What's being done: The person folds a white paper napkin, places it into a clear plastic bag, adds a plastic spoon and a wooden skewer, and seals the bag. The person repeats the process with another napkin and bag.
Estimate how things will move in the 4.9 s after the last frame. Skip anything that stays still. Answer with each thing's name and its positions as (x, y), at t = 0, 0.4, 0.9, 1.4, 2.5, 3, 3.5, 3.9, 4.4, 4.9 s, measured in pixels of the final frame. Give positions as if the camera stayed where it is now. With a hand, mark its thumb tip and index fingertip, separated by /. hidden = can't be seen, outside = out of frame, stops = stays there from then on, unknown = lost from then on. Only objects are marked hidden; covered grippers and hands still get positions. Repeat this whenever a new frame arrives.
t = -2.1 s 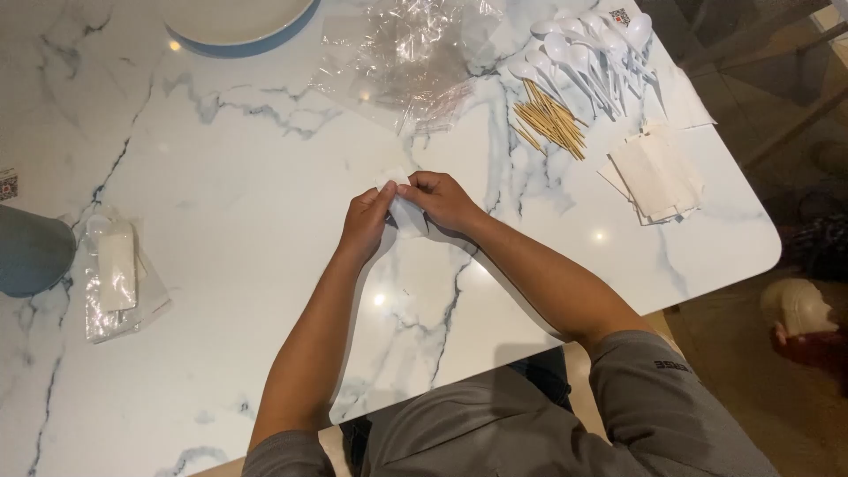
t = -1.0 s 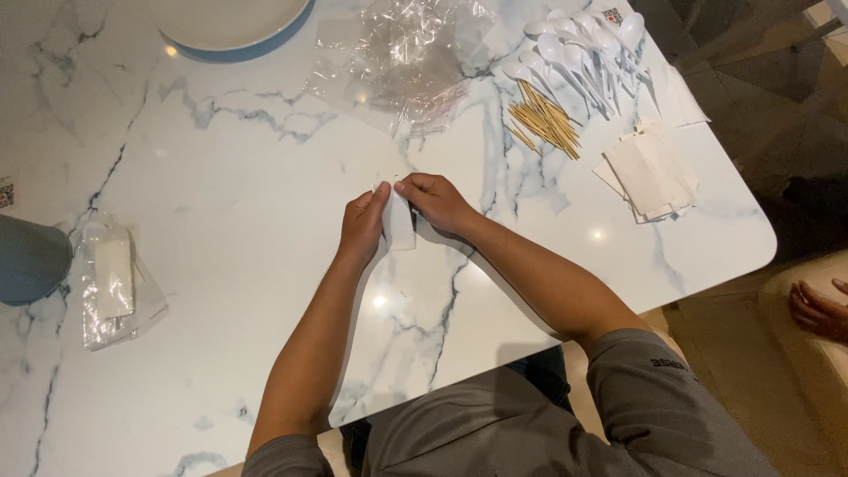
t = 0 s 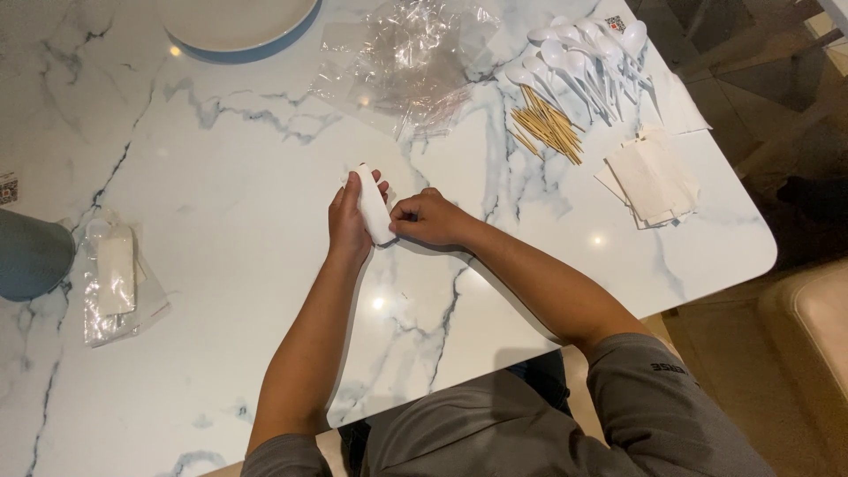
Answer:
folded white paper napkin: (374, 205) (396, 218) (400, 217) (401, 217) (397, 213) (400, 211) (376, 198) (414, 195) (438, 164) (419, 183)
left hand: (351, 171)/(374, 172) (389, 186)/(401, 200) (388, 175)/(409, 188) (390, 178)/(407, 195) (380, 173)/(407, 180) (383, 183)/(403, 191) (347, 170)/(374, 168) (390, 168)/(410, 171) (388, 133)/(389, 130) (396, 199)/(405, 197)
right hand: (392, 226)/(395, 230) (398, 190)/(399, 204) (397, 188)/(408, 209) (402, 185)/(407, 206) (401, 194)/(405, 196) (402, 196)/(408, 210) (404, 235)/(410, 237) (404, 186)/(402, 184) (440, 148)/(436, 150) (414, 165)/(405, 168)

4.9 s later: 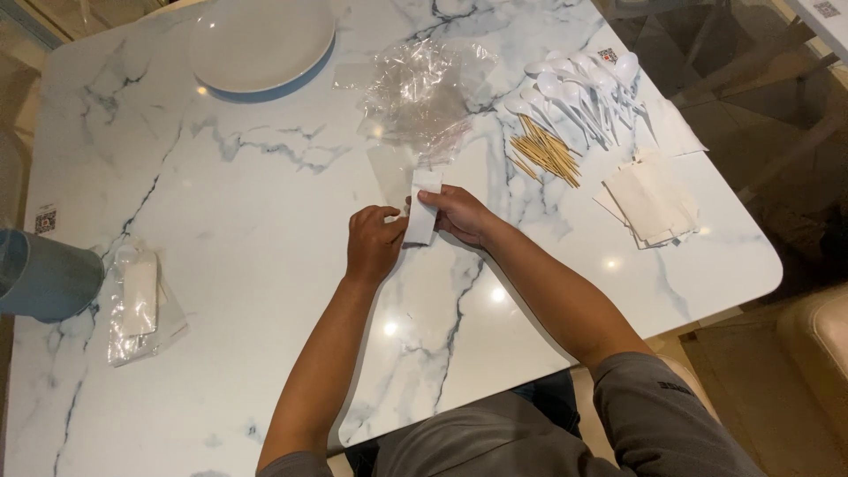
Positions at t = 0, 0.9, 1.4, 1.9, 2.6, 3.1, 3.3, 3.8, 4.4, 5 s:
folded white paper napkin: (423, 209) (421, 223) (419, 219) (423, 216) (427, 220) (426, 225) (428, 229) (429, 228) (425, 241) (421, 242)
clear plastic bag: (391, 178) (379, 204) (353, 199) (353, 207) (363, 206) (362, 205) (363, 204) (364, 204) (369, 208) (360, 201)
left hand: (401, 225)/(410, 224) (388, 203)/(397, 196) (388, 206)/(390, 199) (383, 201)/(389, 206) (394, 205)/(402, 206) (393, 205)/(400, 205) (395, 205)/(402, 205) (384, 202)/(402, 205) (390, 204)/(399, 198) (364, 197)/(377, 191)
right hand: (418, 193)/(410, 196) (409, 214)/(409, 217) (408, 211)/(412, 219) (412, 207)/(419, 217) (407, 211)/(410, 203) (406, 210)/(407, 199) (412, 203)/(409, 201) (416, 210)/(419, 211) (413, 219)/(421, 216) (411, 216)/(413, 217)

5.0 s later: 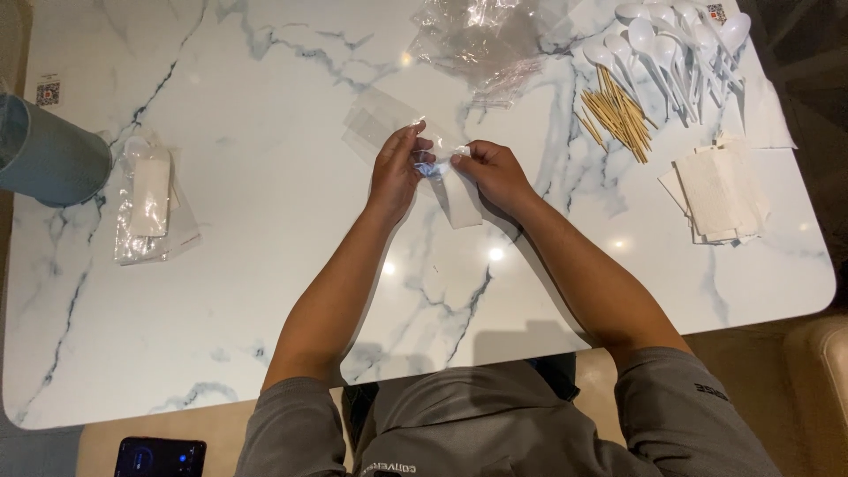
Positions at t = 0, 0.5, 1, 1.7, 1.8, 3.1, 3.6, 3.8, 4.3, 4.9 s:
folded white paper napkin: (458, 191) (467, 187) (457, 173) (455, 166) (455, 166) (442, 149) (437, 143) (435, 142) (428, 136) (424, 137)
clear plastic bag: (401, 133) (412, 134) (418, 143) (405, 137) stops
left hand: (409, 129)/(423, 124) (437, 148)/(437, 135) (430, 145)/(431, 131) (426, 142)/(428, 129) (426, 141)/(428, 128) (419, 134)/(426, 129) (422, 136)/(427, 138) (424, 137)/(427, 140) (424, 135)/(433, 144) (423, 139)/(429, 151)

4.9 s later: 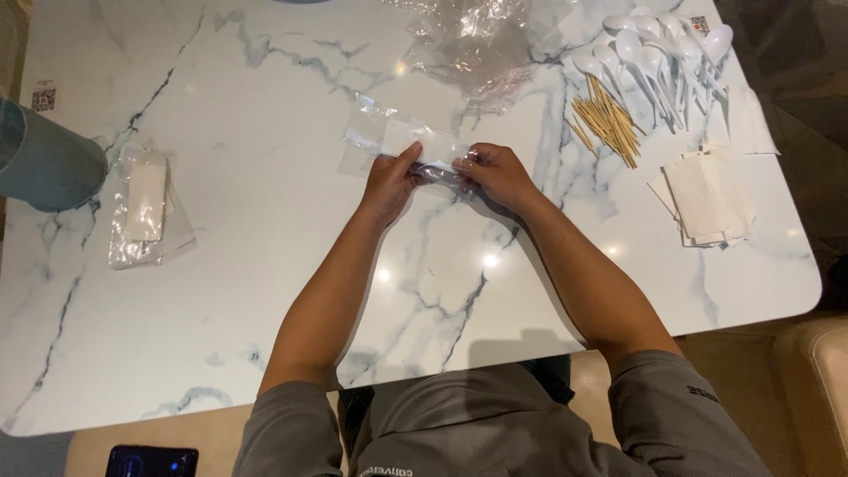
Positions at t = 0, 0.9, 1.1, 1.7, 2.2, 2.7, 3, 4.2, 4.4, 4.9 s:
folded white paper napkin: (421, 143) (422, 145) (423, 146) (420, 142) (413, 139) (407, 156) (407, 154) (412, 128) (412, 120) (391, 116)
clear plastic bag: (404, 146) (406, 142) (409, 143) (411, 139) (406, 133) (403, 148) (402, 148) (408, 123) (407, 113) (382, 114)
white plastic spoon: hidden hidden hidden hidden hidden hidden hidden (670, 40) (585, 45) (478, 103)
left hand: (421, 146)/(426, 158) (415, 139)/(423, 146) (414, 140)/(424, 145) (421, 147)/(423, 149) (415, 141)/(417, 135) (405, 153)/(409, 148) (404, 160)/(405, 157) (413, 130)/(418, 126) (414, 113)/(418, 108) (416, 117)/(406, 106)
right hand: (454, 161)/(459, 171) (453, 163)/(458, 165) (458, 151)/(459, 161) (451, 164)/(454, 162) (633, 100)/(638, 87) (649, 116)/(663, 111) (652, 117)/(658, 120) (711, 67)/(711, 69) (624, 82)/(627, 94) (516, 132)/(529, 143)

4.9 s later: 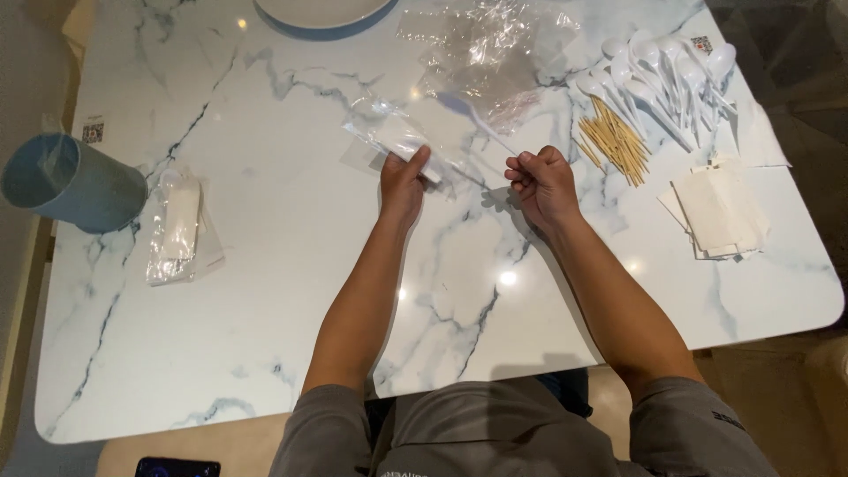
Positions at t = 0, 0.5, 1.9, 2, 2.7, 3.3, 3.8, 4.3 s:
folded white paper napkin: (404, 143) (390, 148) (413, 152) (416, 155) (431, 168) (427, 165) (430, 170) (437, 163)
clear plastic bag: (396, 142) (377, 149) (405, 150) (408, 154) (423, 162) (422, 161) (426, 164) (433, 159)
white plastic spoon: (486, 129) (471, 152) (443, 161) (441, 163) (426, 158) (423, 156) (427, 156) (431, 146)
left hand: (427, 143)/(419, 133) (406, 142)/(399, 136) (429, 153)/(426, 147) (438, 153)/(436, 144) (444, 162)/(442, 150) (451, 173)/(444, 156) (447, 181)/(446, 165) (460, 170)/(461, 155)
right hand: (523, 154)/(536, 164) (511, 174)/(507, 167) (490, 185)/(486, 177) (484, 187)/(482, 180) (474, 196)/(477, 182) (469, 204)/(467, 183) (466, 217)/(461, 193) (468, 202)/(467, 191)

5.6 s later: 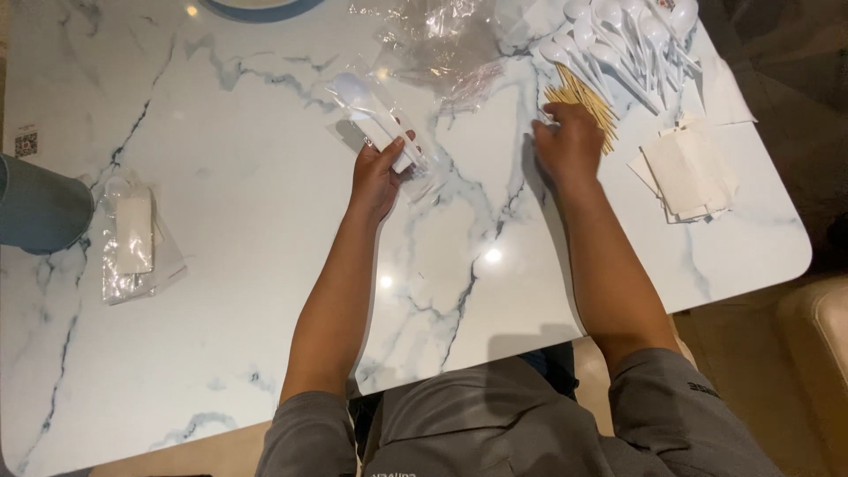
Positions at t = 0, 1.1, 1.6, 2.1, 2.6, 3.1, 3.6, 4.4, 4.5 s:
folded white paper napkin: (382, 134) (378, 137) (368, 132) (370, 136) (381, 140) (378, 137) (392, 139) (408, 142) (413, 141)
clear plastic bag: (379, 131) (375, 134) (365, 132) (367, 134) (377, 138) (374, 135) (387, 133) (403, 134) (407, 132)
white plastic spoon: (375, 117) (368, 121) (355, 121) (355, 128) (365, 128) (363, 129) (380, 126) (400, 126) (403, 123)
thin wooden skewer: hidden hidden (435, 175) (428, 156) (427, 162) (421, 161) stops
left hand: (404, 136)/(402, 126) (395, 132)/(393, 123) (388, 128)/(384, 122) (389, 127)/(387, 120) (400, 132)/(400, 123) (399, 135)/(396, 125) (415, 141)/(409, 130) (430, 151)/(427, 134) (433, 153)/(430, 137)
right hand: (536, 125)/(547, 109) (509, 126)/(498, 113) (448, 172)/(443, 167) (450, 170)/(446, 167) (446, 172)/(445, 172) (443, 173)/(442, 173) (443, 178)/(443, 171) (437, 172)/(456, 141) (438, 174)/(452, 144)

